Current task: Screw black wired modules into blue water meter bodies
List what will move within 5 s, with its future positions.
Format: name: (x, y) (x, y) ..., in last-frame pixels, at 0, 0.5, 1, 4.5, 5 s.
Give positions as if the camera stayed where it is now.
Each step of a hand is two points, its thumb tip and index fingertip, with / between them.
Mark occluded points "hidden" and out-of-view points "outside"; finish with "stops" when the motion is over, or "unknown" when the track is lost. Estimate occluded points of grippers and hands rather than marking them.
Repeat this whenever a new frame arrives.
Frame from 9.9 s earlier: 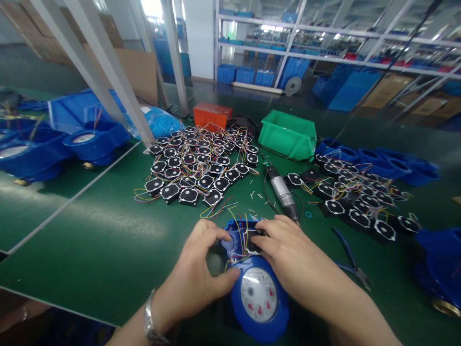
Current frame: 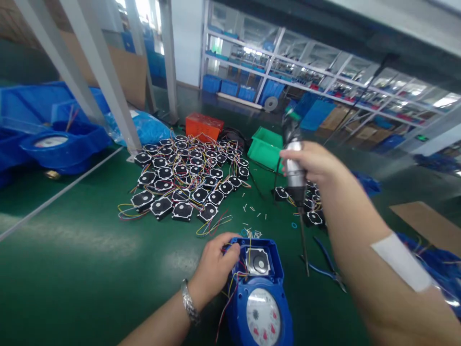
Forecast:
blue water meter body: (259, 298) (269, 293) (295, 306) (401, 301) (401, 301)
black wired module: (257, 260) (264, 262) (285, 272) hidden (405, 281)
electric screwdriver: (295, 171) (266, 196) (270, 198) stops
blue water meter body: (65, 150) (65, 150) hidden hidden (246, 308)
right hand: (274, 161)/(278, 161) (265, 190)/(270, 186) (287, 307)/(268, 265) (295, 303)/(299, 262) (293, 306)/(293, 260)

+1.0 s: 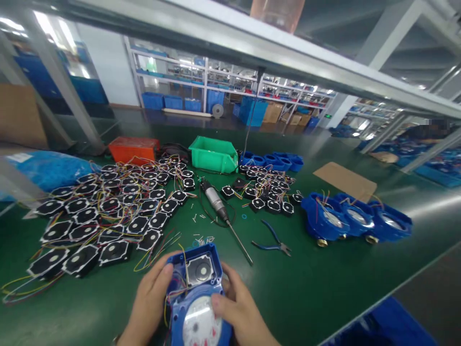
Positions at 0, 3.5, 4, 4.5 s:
blue water meter body: (200, 300) (298, 245) stops
black wired module: (200, 270) hidden (303, 228) (303, 228)
blue water meter body: hidden hidden (181, 323) (196, 313)
right hand: (215, 300)/(215, 265) (257, 285)/(253, 247) (252, 290)/(247, 247) (253, 290)/(246, 250)

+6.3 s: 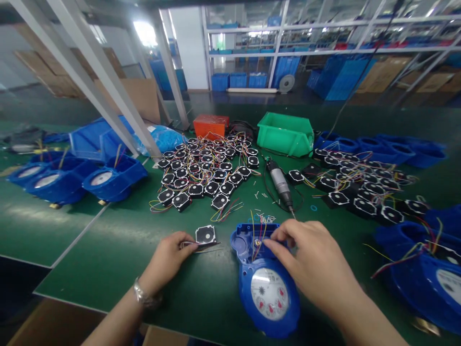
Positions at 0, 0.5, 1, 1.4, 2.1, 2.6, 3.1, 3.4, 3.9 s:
blue water meter body: (266, 277) (266, 277) (266, 277) (266, 277) (266, 277) (266, 277) (266, 277) (270, 275) (265, 266)
black wired module: (206, 235) (207, 237) (205, 225) (271, 239) (274, 242) (271, 245) (269, 248) stops
left hand: (196, 242)/(194, 245) (200, 250)/(200, 244) (199, 244)/(203, 241) (262, 250)/(261, 262) (268, 256)/(258, 270) (258, 256)/(256, 268) (278, 241)/(271, 230) (277, 253)/(274, 239) (274, 251)/(271, 238)
right hand: (267, 239)/(279, 238) (260, 239)/(269, 243) (283, 284)/(279, 283) (283, 297)/(279, 297) (282, 296)/(276, 295) (280, 297)/(277, 296) (281, 298)/(274, 297) (310, 217)/(300, 210) (269, 187)/(277, 188)

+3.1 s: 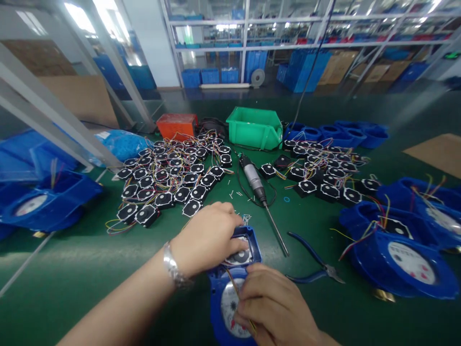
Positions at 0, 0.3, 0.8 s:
blue water meter body: (235, 285) (240, 284) (235, 275)
left hand: (246, 245)/(241, 232) (248, 256)/(246, 240) (244, 256)/(242, 241)
right hand: (245, 316)/(239, 314) (268, 218)/(261, 210) (242, 184)/(250, 184)

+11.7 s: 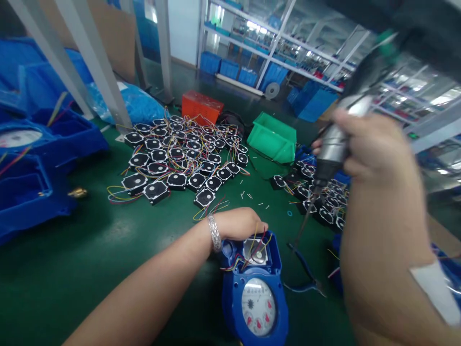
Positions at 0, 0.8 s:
left hand: (269, 227)/(252, 235) (265, 266)/(263, 248)

